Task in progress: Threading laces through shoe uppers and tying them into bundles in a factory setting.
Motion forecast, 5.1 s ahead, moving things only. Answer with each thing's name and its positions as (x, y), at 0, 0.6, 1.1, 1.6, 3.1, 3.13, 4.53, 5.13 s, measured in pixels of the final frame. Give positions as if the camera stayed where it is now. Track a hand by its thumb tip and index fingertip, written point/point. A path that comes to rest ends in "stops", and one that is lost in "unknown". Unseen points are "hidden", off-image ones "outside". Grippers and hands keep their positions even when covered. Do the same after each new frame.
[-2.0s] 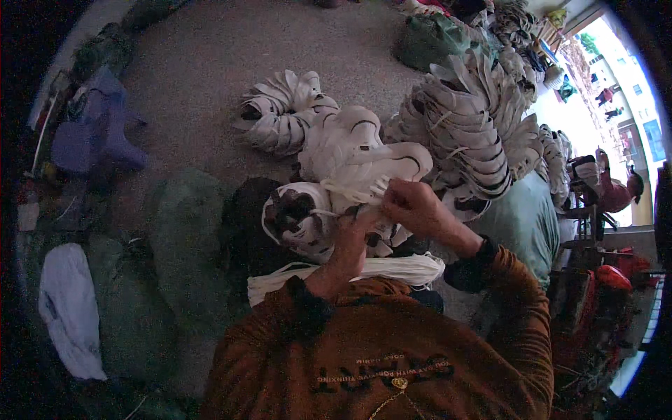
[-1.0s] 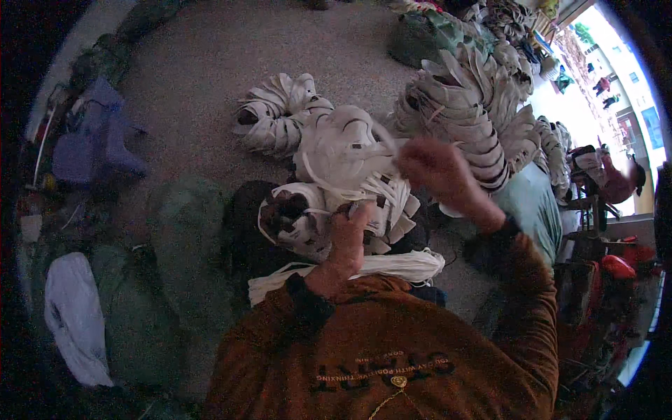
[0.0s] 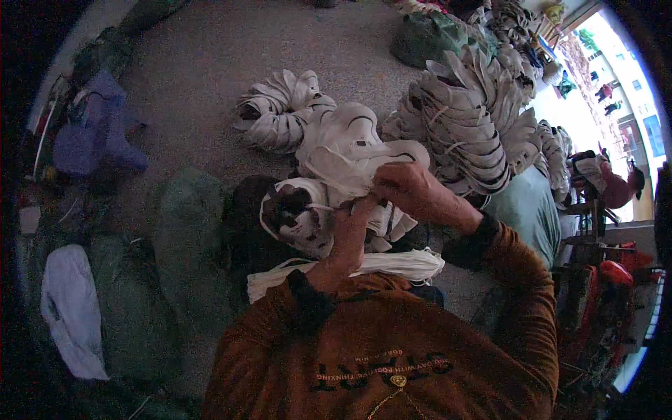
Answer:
white shoelace: (349, 181) (348, 180) (354, 184) (370, 189) (380, 195) (380, 195) (384, 194) (384, 191)
left hand: (372, 201)/(374, 195) (375, 204)/(376, 199) (370, 201)/(375, 196) (373, 240)/(378, 202) (368, 222)/(371, 194) (368, 214)/(369, 194) (386, 221)/(380, 210) (385, 220)/(385, 209)
right hand: (381, 193)/(384, 190) (390, 195)/(391, 193) (387, 200)/(386, 196) (391, 212)/(395, 209) (402, 213)/(399, 218) (404, 213)/(400, 219) (402, 214)/(399, 214) (401, 210)/(404, 208)

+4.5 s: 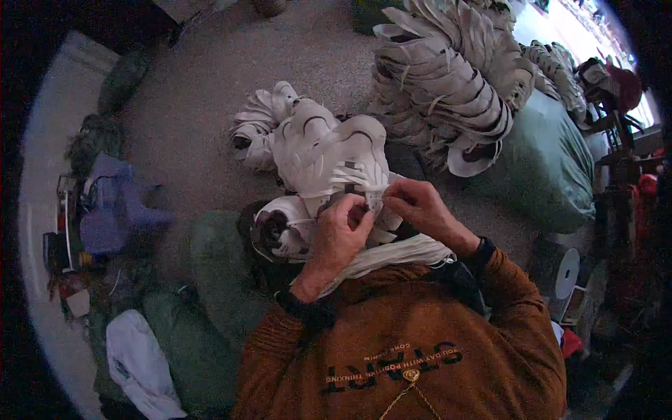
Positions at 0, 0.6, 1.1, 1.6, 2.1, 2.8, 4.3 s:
white shoelace: (363, 186) (362, 182) (362, 179) (359, 177) (353, 178) (346, 185) (350, 174)
left hand: (374, 212)/(364, 202) (371, 212)/(367, 201) (366, 204)/(365, 191) (369, 195)/(369, 182) (362, 200)/(362, 192) (318, 228)/(314, 220) (343, 224)/(341, 219)
right hand: (389, 200)/(388, 201) (387, 196)/(389, 193) (383, 199)/(385, 192) (377, 209)/(382, 186) (376, 206)/(380, 186) (383, 179)/(379, 168) (372, 193)/(374, 178)

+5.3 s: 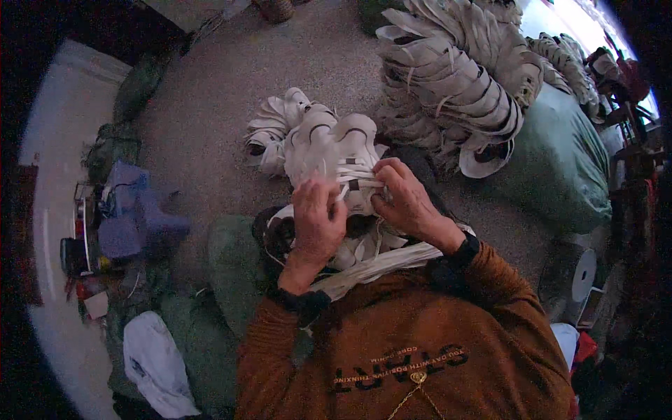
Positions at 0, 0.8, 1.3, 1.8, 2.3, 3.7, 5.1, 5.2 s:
white shoelace: (355, 180) (351, 178) (384, 164) (381, 172) (335, 180) (368, 187) (376, 202) (379, 199)
white shoe upper: (352, 168) (356, 172) (354, 175) (354, 171) (351, 186) (356, 170) stops
left hand: (337, 201)/(335, 189) (296, 221)/(300, 203) (317, 193)/(313, 185) (326, 186)/(324, 184) (339, 198)/(330, 186) (330, 192)/(325, 185) (342, 203)/(336, 196) (366, 213)/(362, 203)
right hand: (380, 199)/(380, 177) (393, 148)/(385, 151) (445, 134)/(432, 137) (440, 153)/(432, 160) (331, 146)/(322, 141) (416, 195)/(413, 181) (421, 218)/(420, 216) (415, 213)/(411, 211)

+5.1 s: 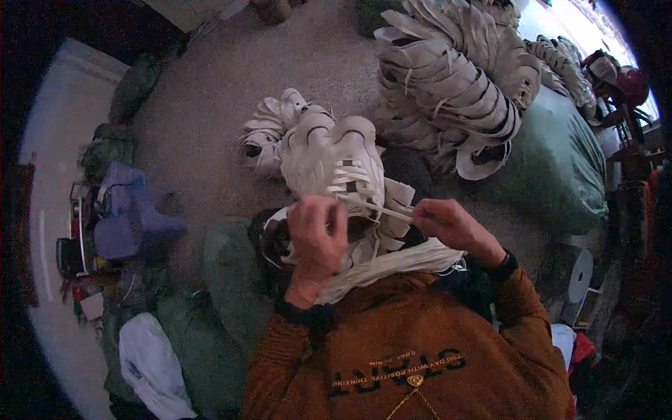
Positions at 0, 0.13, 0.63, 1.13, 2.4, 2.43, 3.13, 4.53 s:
white shoelace: (373, 206) (375, 203) (379, 188) (379, 203) (418, 219) (421, 215) (369, 197) (368, 197)
left hand: (338, 207)/(333, 200) (362, 217)/(358, 207) (364, 201)/(359, 191) (351, 208)/(354, 197) (370, 210)/(362, 208) (370, 210)/(362, 210) (363, 216)/(363, 211) (372, 220)/(367, 212)
right hand: (418, 221)/(417, 219) (413, 216)/(408, 215) (412, 194)/(414, 208) (415, 212)/(415, 228) (519, 243)/(506, 260) (533, 237)/(519, 257) (389, 207)/(384, 204) (386, 216)/(390, 209)

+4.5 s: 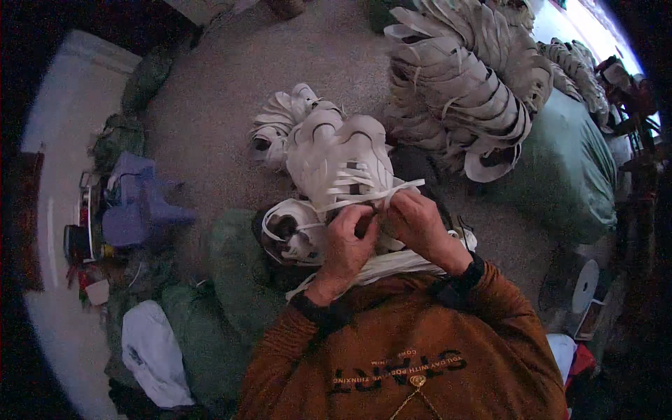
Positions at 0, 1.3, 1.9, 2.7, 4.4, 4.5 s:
white shoelace: (373, 194) (358, 208) (356, 204) (360, 194) (357, 187) (358, 186)
left hand: (376, 217)/(371, 210) (302, 264)/(303, 259) (344, 247)/(338, 244) (341, 214)/(336, 201) (339, 205)/(333, 200) (341, 206)/(334, 201)
right hand: (390, 214)/(394, 208) (396, 204)/(410, 200) (383, 233)/(394, 222) (381, 211)/(388, 195) (359, 216)/(349, 205) (357, 213)/(348, 201)

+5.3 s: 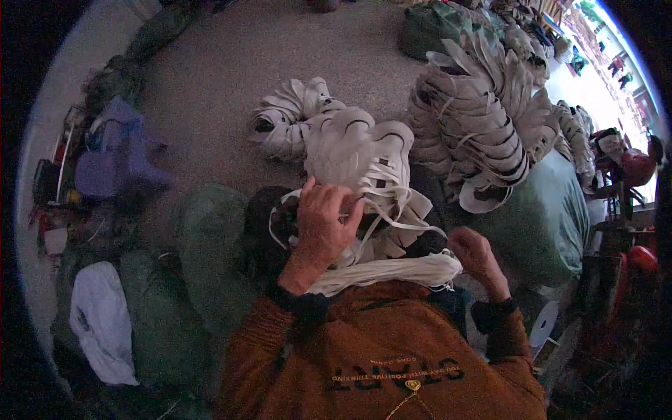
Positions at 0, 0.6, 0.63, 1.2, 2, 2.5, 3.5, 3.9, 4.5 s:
white shoelace: (391, 213) (381, 206) (381, 205) (379, 195) (373, 202) hidden hidden hidden hidden
white shoe upper: (382, 176) (383, 174) (383, 174) (383, 176) (388, 194) (275, 175) hidden hidden hidden
stack of white shoe uppers: (332, 157) (332, 157) (332, 157) (332, 157) (332, 173) (338, 192) (313, 195) (312, 193) (332, 194)
left hand: (358, 201)/(350, 195) (358, 191)/(358, 179) (357, 191)/(358, 178) (349, 194)/(346, 187) (313, 211)/(301, 189) (314, 248)/(307, 228) (278, 210)/(284, 210) (285, 221)/(290, 211) (259, 268)/(251, 210)
right hand: (456, 246)/(456, 243) (406, 211)/(405, 197) (406, 211)/(404, 197) (412, 211)/(405, 209) (411, 196)/(400, 190) (279, 191)/(278, 183) (388, 195)/(379, 188) (350, 196)/(340, 190) (422, 174)/(407, 157)

